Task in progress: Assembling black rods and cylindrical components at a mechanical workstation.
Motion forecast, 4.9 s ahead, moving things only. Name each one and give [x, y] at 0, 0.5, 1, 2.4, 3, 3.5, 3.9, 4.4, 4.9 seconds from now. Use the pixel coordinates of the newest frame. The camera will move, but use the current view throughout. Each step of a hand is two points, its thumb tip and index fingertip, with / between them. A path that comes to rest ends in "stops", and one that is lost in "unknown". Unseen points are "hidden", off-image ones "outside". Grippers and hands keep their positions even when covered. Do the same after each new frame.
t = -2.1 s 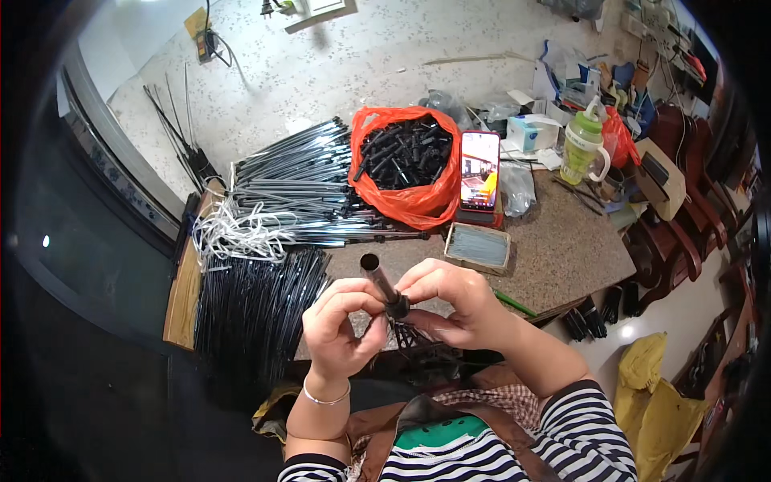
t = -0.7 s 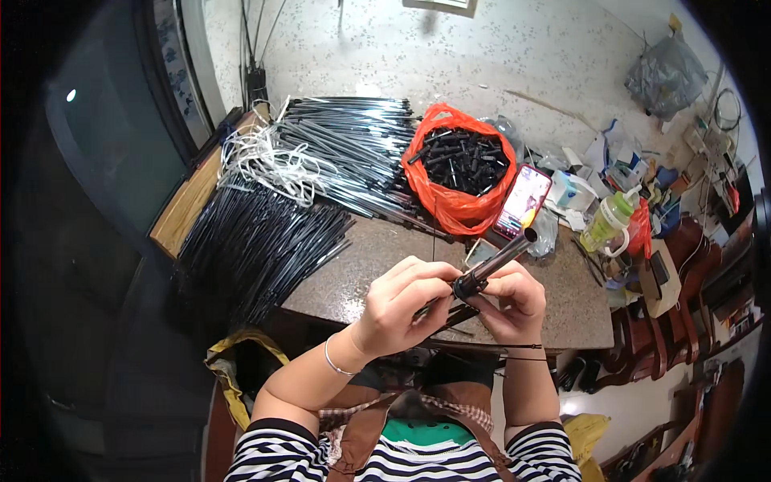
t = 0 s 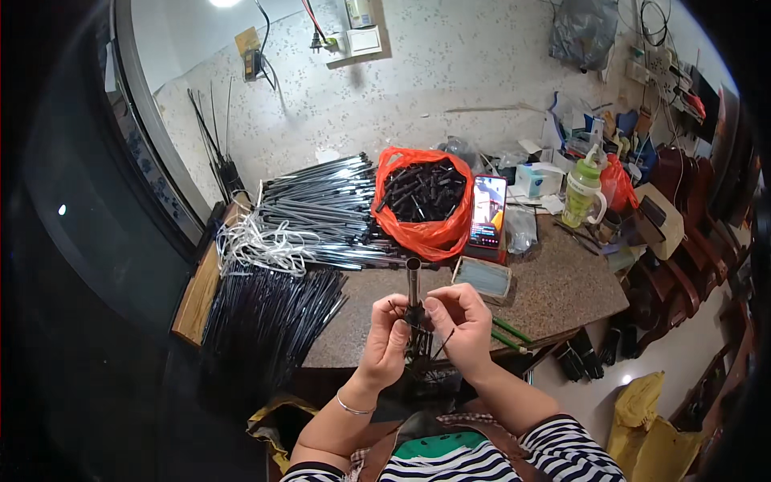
umbrella frame with metal shaft and black ribs: [416, 317] [406, 306] [402, 322] [344, 327] [363, 327] [384, 330] [366, 333] [392, 324] [381, 326]
green-handled pliers: [507, 334] [507, 334] [507, 334] [507, 334] [438, 352] [430, 383] [415, 383] [426, 386] [423, 375]
left hand: [408, 332]/[417, 309] [398, 337]/[387, 307] [418, 337]/[410, 317] [379, 331]/[370, 298] [375, 388]/[364, 296] [378, 385]/[388, 315] [346, 365]/[375, 318] [371, 396]/[382, 318] [385, 369]/[365, 322]
right hand: [440, 312]/[439, 307] [408, 339]/[411, 325] [417, 331]/[412, 322] [493, 361]/[490, 329] [466, 402]/[469, 390] [441, 435]/[425, 421] [430, 435]/[420, 426] [428, 442]/[409, 430] [421, 406]/[404, 379]

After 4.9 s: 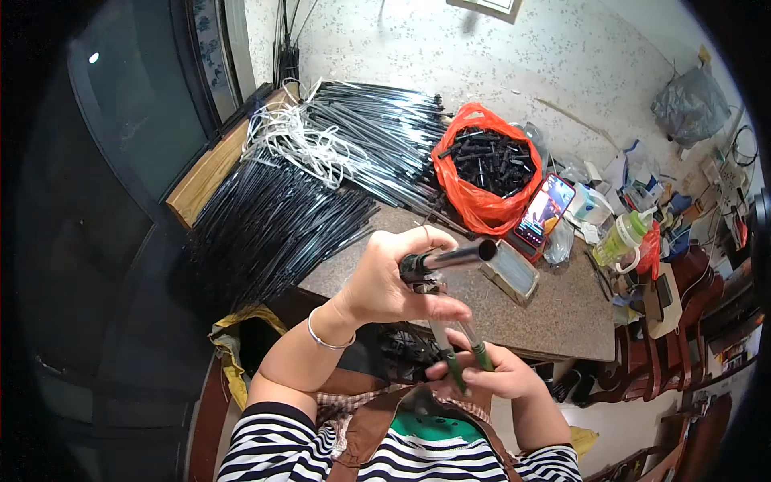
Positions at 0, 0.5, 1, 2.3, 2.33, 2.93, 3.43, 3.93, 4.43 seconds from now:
umbrella frame with metal shaft and black ribs: [416, 269] [409, 277] [378, 261] [583, 311] [578, 308] [571, 324] stops
green-handled pliers: [458, 340] [463, 327] [491, 287] [505, 297] stops
bundle of thin black ribs: hidden hidden hidden hidden hidden hidden [428, 257] [445, 205] [471, 256]
left hand: [472, 326]/[466, 260] [476, 316]/[461, 278] [474, 268]/[469, 248] [413, 315]/[414, 301] [408, 308]/[408, 293] [376, 247]/[357, 228] [413, 309]/[404, 273] [460, 264]/[460, 266] [467, 278]/[475, 270]
right hand: [469, 378]/[452, 340] [465, 365]/[468, 351] [507, 333]/[513, 322] [595, 323]/[603, 293] [591, 327]/[598, 299] [514, 311]/[516, 298] [524, 316]/[529, 303] [519, 325]/[524, 313] [482, 289]/[500, 212]

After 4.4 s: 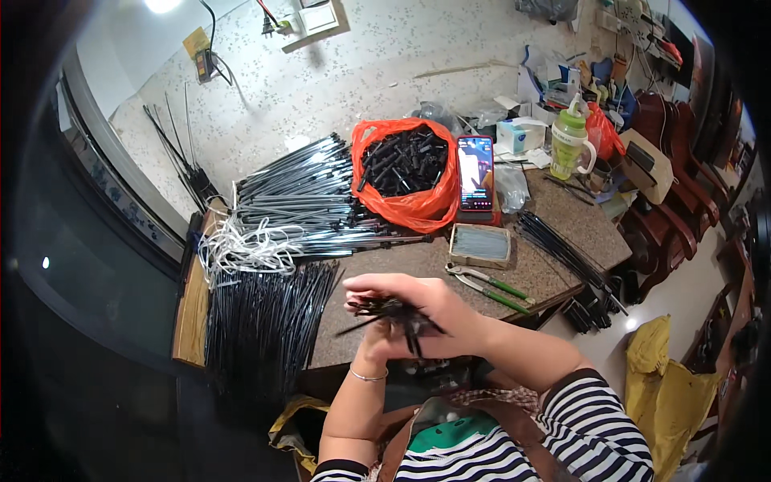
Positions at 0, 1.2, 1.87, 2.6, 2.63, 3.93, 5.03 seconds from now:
bundle of thin black ribs: [392, 316] [433, 313] [405, 353] [267, 334] [268, 335] [414, 309] [416, 311]
left hand: [414, 321]/[422, 306] [476, 424]/[469, 422] [397, 322]/[402, 303] [286, 327]/[292, 308] [285, 332]/[293, 313] [430, 311]/[436, 305] [424, 329]/[432, 322]
right hand: [386, 362]/[368, 289] [470, 369]/[469, 384] [472, 427]/[470, 428] [437, 389]/[436, 398] [423, 385]/[421, 395] [450, 315]/[454, 310] [447, 331]/[449, 300]

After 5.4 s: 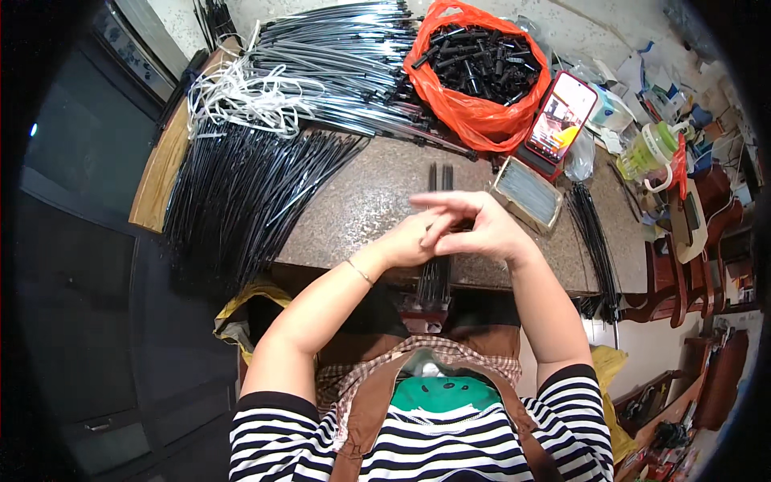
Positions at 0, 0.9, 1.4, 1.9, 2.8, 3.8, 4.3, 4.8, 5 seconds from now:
bundle of thin black ribs: [438, 239] [434, 238] [452, 237] [456, 261] [451, 232] [444, 228] [449, 241] [455, 262] [454, 274]
thin silver wire: hidden hidden hidden hidden [502, 211] [483, 222] [481, 290] [478, 338] [470, 354]
left hand: [461, 256]/[475, 234] [458, 251]/[467, 242] [473, 268]/[486, 253] [472, 275]/[481, 258] [487, 247]/[496, 244] [482, 253]/[489, 249] [472, 300]/[471, 290] [457, 365]/[503, 328] [461, 359]/[500, 347]
right hand: [455, 255]/[435, 196] [442, 320]/[440, 312] [472, 273]/[480, 229] [439, 253]/[440, 186] [524, 230]/[522, 218] [507, 248]/[503, 235] [477, 270]/[468, 251] [456, 258]/[446, 222] [457, 266]/[448, 228]

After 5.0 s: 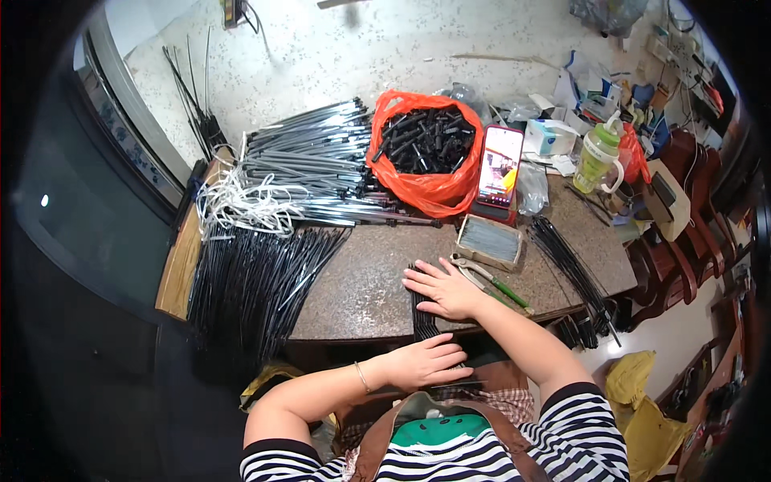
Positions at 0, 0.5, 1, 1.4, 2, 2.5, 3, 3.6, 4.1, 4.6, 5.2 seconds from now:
bundle of thin black ribs: [425, 324] [425, 355] [394, 366] [393, 366] [391, 365] [391, 366] [386, 371] [344, 319] [483, 258] [482, 249] [478, 393]
metal shaft with black notched cap: hidden hidden hidden hidden hidden hidden hidden hidden [373, 221] [392, 167] [405, 400]
thin silver wire: [452, 383] [450, 389] [374, 429] [372, 428] [369, 426] [370, 429] [368, 431] hidden hidden hidden hidden
thin silver wire: hidden hidden hidden [433, 305] [439, 300] [435, 312] [425, 316] hidden hidden hidden [457, 365]
left hand: [446, 389]/[476, 373] [442, 392]/[448, 351] [419, 397]/[420, 359] unknown
right hand: [428, 318]/[415, 291] [488, 265]/[488, 261] [478, 291]/[469, 282] [451, 325]/[449, 320] [467, 313]/[463, 306] [466, 331]/[459, 324] [458, 330]/[452, 326] [426, 342]/[408, 325] [531, 252]/[493, 243] [515, 232]/[500, 207] [509, 384]/[497, 311]

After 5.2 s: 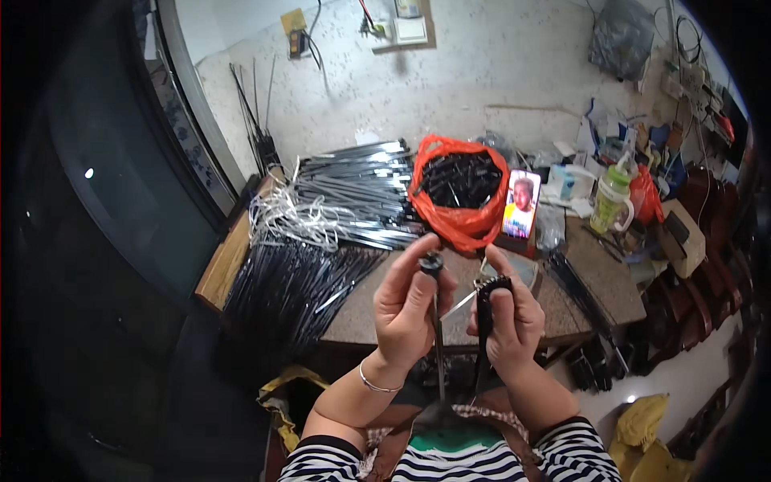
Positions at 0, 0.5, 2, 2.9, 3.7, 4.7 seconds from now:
bundle of thin black ribs: [487, 319] [469, 318] [477, 215] [448, 224] [407, 296] [407, 317]
metal shaft with black notched cap: [435, 311] [429, 313] [460, 201] [433, 192] [401, 280] [401, 306]
thin silver wire: [472, 294] [464, 286] [497, 173] [457, 189] [418, 283] [417, 303]
left hand: [433, 282]/[431, 246] [430, 298]/[425, 262] [446, 217]/[476, 195] [450, 214]/[436, 189] [443, 314]/[427, 294] [435, 314]/[419, 312]
right hand: [508, 303]/[500, 262] [476, 300]/[473, 268] [493, 215]/[486, 174] [450, 228]/[452, 209] [426, 311]/[428, 291] [424, 322]/[431, 317]

